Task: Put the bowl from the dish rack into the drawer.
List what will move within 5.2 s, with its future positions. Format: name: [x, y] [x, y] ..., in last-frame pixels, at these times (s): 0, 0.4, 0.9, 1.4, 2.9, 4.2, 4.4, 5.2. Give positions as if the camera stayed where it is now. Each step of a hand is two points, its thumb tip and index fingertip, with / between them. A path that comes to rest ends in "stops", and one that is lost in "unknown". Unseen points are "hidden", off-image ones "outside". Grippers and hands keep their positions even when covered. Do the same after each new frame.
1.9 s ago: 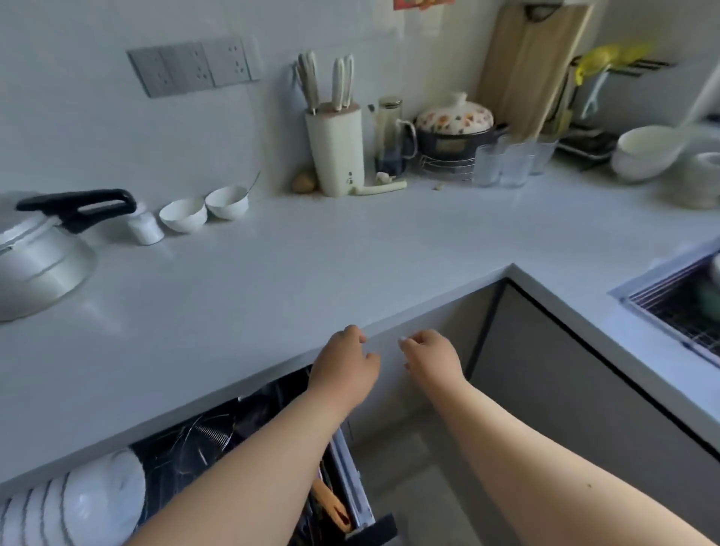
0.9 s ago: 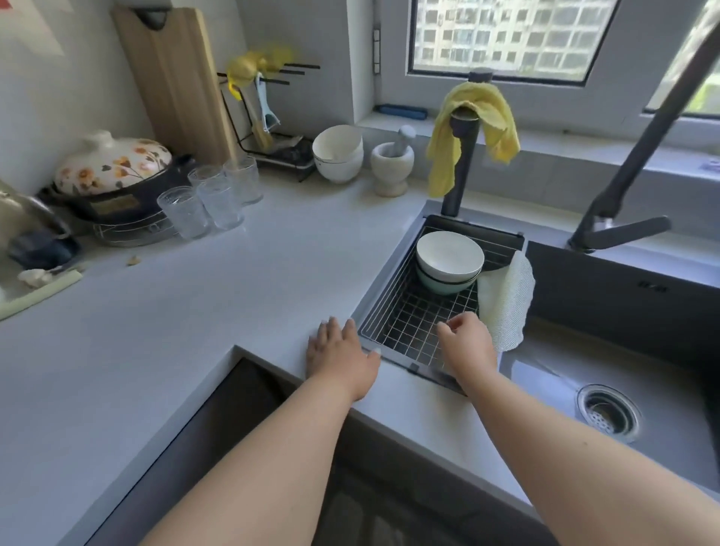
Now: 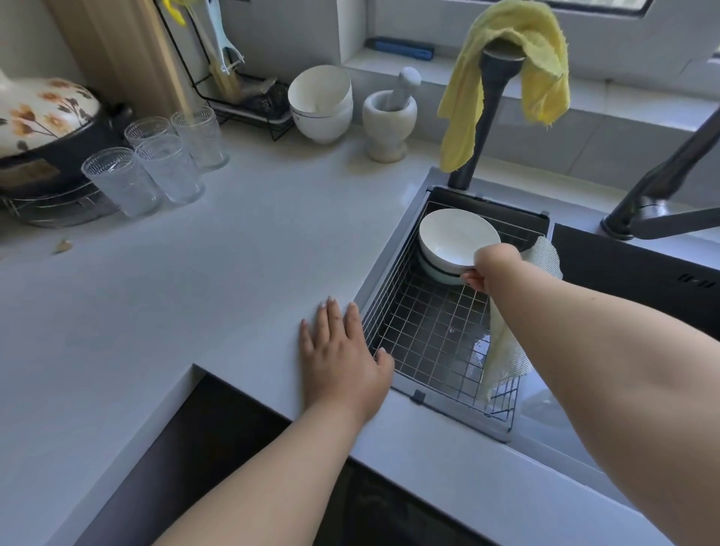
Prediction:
plain white bowl: [457, 240] [462, 232] [370, 302] outside outside outside outside hidden
left hand: [379, 342]/[347, 295] [379, 338]/[345, 298] [284, 317]/[305, 307] outside unknown
right hand: [493, 257]/[479, 270] [490, 256]/[490, 252] [427, 339]/[412, 305] outside outside outside outside outside

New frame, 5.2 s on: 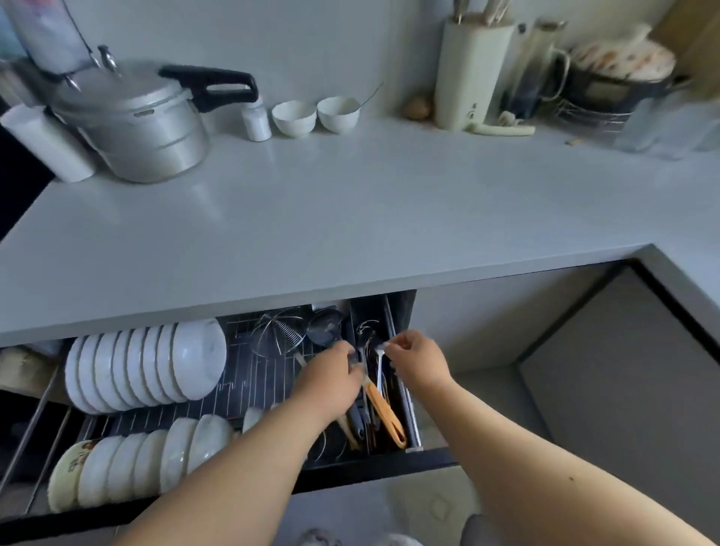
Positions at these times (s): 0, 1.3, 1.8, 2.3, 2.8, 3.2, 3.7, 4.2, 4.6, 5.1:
mint green bowl with dark rim: outside outside outside outside outside outside outside [658, 271] [478, 308] [359, 382]
left hand: [362, 358]/[356, 347] outside outside outside outside outside outside [616, 254]/[628, 262] [435, 296]/[448, 311] [273, 407]/[262, 401]
right hand: [387, 341]/[388, 346] outside outside outside outside outside outside outside/[678, 277] [512, 307]/[500, 314] [364, 373]/[384, 364]

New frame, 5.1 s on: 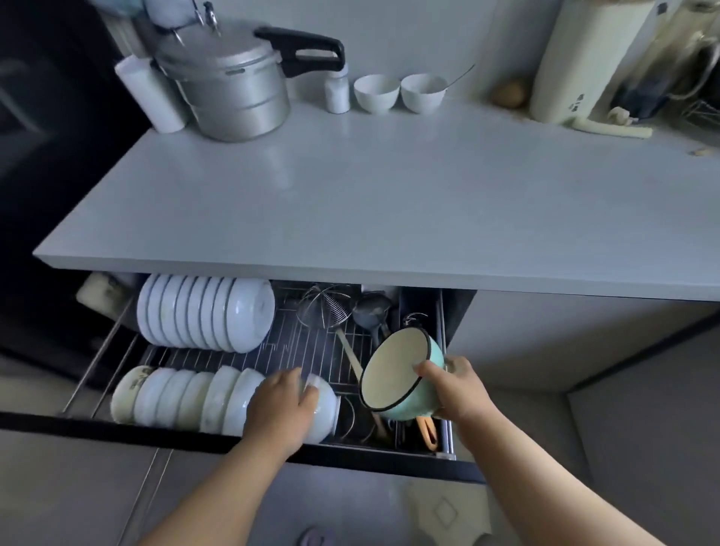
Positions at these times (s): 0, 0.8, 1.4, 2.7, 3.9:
mint green bowl with dark rim: [402, 374] [341, 407] [331, 412] [324, 331] [324, 331]
pull-out drawer with wire rack: [270, 366] [270, 366] [270, 366] [278, 329] [279, 298]
left hand: [312, 377]/[302, 368] [286, 394]/[274, 365] [285, 393]/[273, 365] [304, 323]/[285, 279] [309, 311]/[293, 274]
right hand: [410, 365]/[430, 361] [322, 393]/[361, 369] [310, 400]/[357, 377] [320, 319]/[348, 285] [346, 302]/[347, 263]

